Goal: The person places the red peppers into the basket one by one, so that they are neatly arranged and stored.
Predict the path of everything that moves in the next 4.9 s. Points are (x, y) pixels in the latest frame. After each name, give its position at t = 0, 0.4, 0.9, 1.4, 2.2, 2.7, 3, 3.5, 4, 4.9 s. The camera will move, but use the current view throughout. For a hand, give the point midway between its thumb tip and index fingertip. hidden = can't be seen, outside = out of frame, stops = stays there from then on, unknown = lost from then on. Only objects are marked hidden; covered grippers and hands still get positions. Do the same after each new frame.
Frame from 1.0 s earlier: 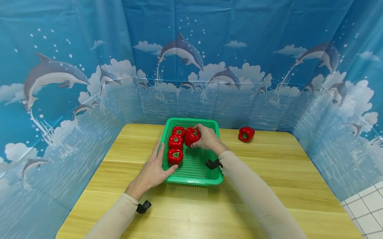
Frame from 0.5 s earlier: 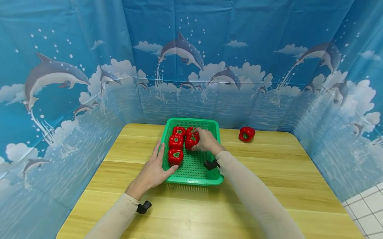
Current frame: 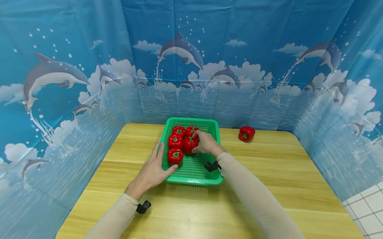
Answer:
right hand: (198, 144) (198, 143) (200, 139) (203, 135) (216, 129) (227, 127) (232, 129) (239, 130) (246, 131) (248, 134)

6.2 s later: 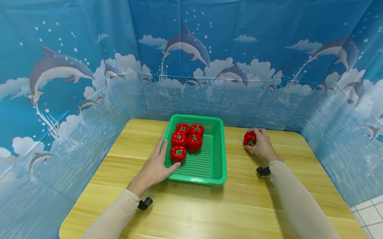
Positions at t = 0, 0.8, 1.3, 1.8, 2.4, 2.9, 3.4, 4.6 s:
red bell pepper: (250, 139) (252, 141) (251, 142) (249, 143) (246, 140) (242, 136) (234, 135) (211, 138)
right hand: (252, 139) (253, 140) (252, 140) (251, 141) (249, 138) (244, 135) (237, 134) (214, 138)

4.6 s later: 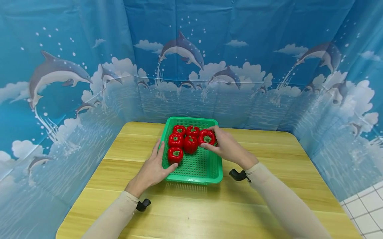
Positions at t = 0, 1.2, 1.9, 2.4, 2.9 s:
red bell pepper: (207, 138) (191, 153) (191, 157) stops
right hand: (210, 138) (194, 150) (196, 153) (198, 152) (200, 151)

